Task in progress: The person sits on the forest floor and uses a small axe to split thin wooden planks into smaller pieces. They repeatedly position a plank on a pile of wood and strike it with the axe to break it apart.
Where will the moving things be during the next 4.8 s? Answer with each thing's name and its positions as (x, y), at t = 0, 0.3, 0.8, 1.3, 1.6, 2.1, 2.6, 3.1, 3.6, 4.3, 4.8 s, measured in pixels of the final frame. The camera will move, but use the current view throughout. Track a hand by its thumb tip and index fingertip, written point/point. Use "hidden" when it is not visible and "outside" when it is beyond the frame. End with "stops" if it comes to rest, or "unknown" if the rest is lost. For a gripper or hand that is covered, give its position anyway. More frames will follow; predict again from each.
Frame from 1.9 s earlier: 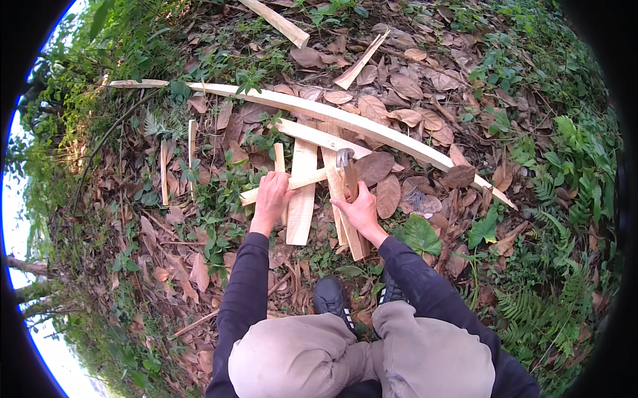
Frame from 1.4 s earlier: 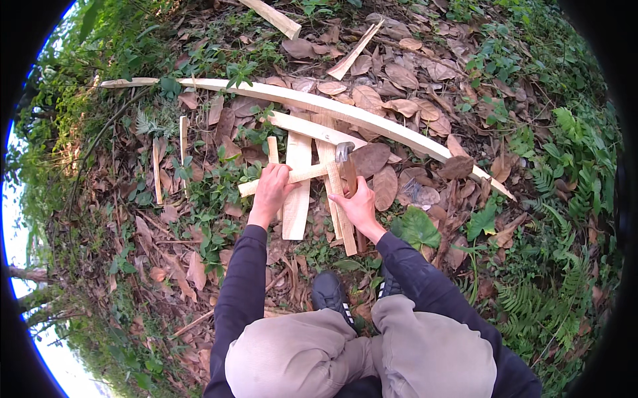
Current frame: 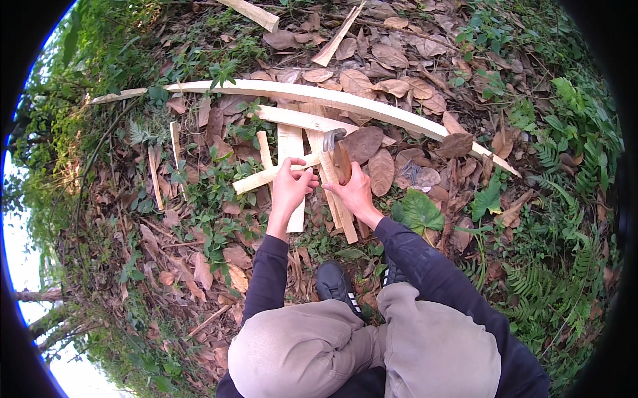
claw hammer with wooden handle: (342, 162) (339, 164) (339, 164) (338, 165) (340, 163) (367, 173) (363, 180) stops
left hand: (309, 169)/(308, 164) (307, 158)/(308, 154) (320, 157)/(318, 152) (320, 158)/(318, 152) (323, 159)/(321, 154) stops
right hand: (324, 186)/(345, 172) (323, 186)/(344, 173) (323, 186)/(343, 174) (323, 187)/(343, 173) (322, 185)/(344, 172) (354, 175)/(361, 174) (355, 186)/(365, 180) (357, 184)/(364, 177) (354, 184)/(364, 178) (357, 185)/(366, 180) (360, 185)/(367, 180)

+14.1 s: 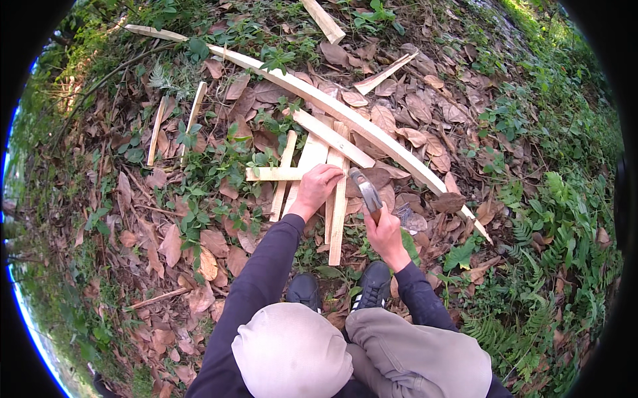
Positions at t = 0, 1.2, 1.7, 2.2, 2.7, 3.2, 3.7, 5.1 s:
claw hammer with wooden handle: (375, 211) (377, 200) (373, 206) (368, 202) (371, 206) (373, 206) (367, 204) (459, 211)
short wooden slat with nail: (338, 221) (338, 221) (337, 223) (338, 222) (338, 220) (338, 221) (339, 222) (314, 175)
left hand: (339, 177)/(339, 171) (341, 176)/(340, 173) (340, 176)/(339, 173) (341, 177)/(340, 172) (340, 177)/(341, 172) (341, 177)/(340, 172) (342, 177)/(341, 173) (313, 185)/(308, 171)
right hand: (363, 211)/(372, 207) (364, 203)/(371, 200) (362, 208)/(370, 204) (362, 209)/(371, 205) (362, 208)/(372, 207) (363, 210)/(370, 207) (365, 207)/(373, 205) (441, 215)/(451, 218)

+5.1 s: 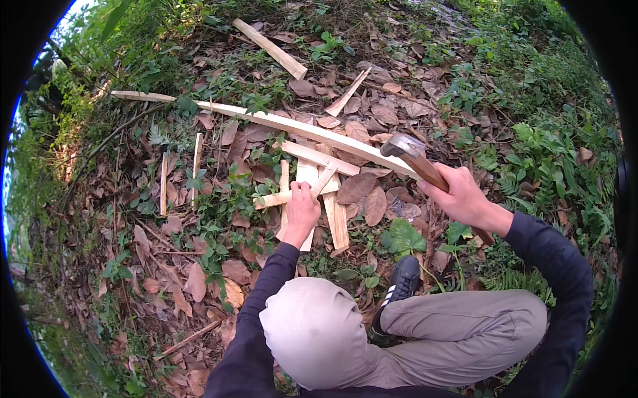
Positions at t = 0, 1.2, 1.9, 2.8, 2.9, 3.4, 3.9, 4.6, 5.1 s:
claw hammer with wooden handle: (434, 177) (360, 198) (347, 184) (395, 203) (397, 202) (356, 193) (357, 188) (362, 217) (362, 232)
short pale wooden slat: (287, 196) (283, 185) (297, 183) (347, 169) (348, 170) (306, 186) stops
short wooden slat with nail: (313, 193) (320, 219) (288, 218) (266, 211) (266, 211) (288, 230) (313, 208) (319, 216) (347, 227)
wide pale wooden plank: (307, 177) (307, 177) (305, 191) (289, 192) (290, 194) (296, 205) stops
left hand: (314, 202)/(307, 190) (323, 204)/(316, 210) (309, 215)/(283, 211) (294, 212)/(272, 198) (296, 216)/(272, 202) (293, 226)/(289, 232) (321, 203)/(311, 206) (323, 206)/(316, 214) (325, 197)/(320, 183)
right hand: (420, 184)/(430, 186) (352, 194)/(353, 202) (334, 197)/(342, 185) (374, 201)/(382, 195) (375, 202)/(384, 196) (343, 200)/(351, 189) (347, 198)/(358, 180) (349, 215)/(356, 218) (343, 234)/(351, 231)

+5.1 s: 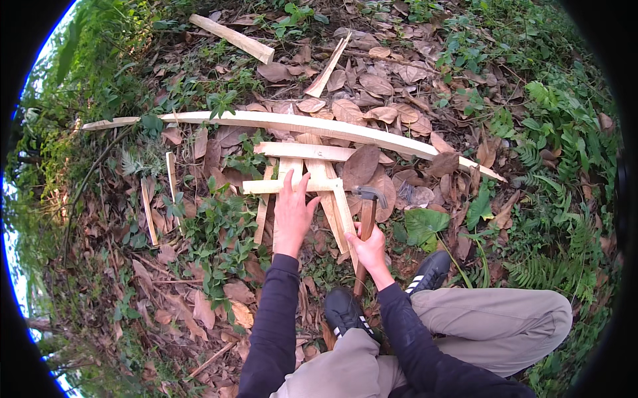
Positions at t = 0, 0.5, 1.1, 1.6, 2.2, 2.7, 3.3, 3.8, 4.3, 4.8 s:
claw hammer with wooden handle: (366, 227) (349, 217) (353, 220) (356, 218) (355, 214) (371, 214) (352, 195) (354, 195) (348, 191) (346, 188)
short pale wooden slat: (290, 186) (273, 189) stops
short wooden slat with nail: (348, 224) (330, 219) (329, 216) (330, 214) (330, 213) (320, 210) (322, 209) (331, 212) stops
left hand: (316, 197)/(307, 181) (288, 193)/(284, 181) (324, 195)/(319, 204) (326, 193)/(324, 208) (327, 198)/(325, 216) (319, 199)/(322, 213) (321, 198)/(324, 212) (326, 195)/(323, 207) stops
right hand: (345, 233)/(353, 228) (331, 227)/(340, 218) (331, 226)/(346, 226) (337, 225)/(346, 225) (337, 222)/(348, 223) (357, 216)/(366, 226) (348, 200)/(355, 199) (348, 199)/(354, 198) (346, 196)/(356, 196) (343, 194)/(353, 192)

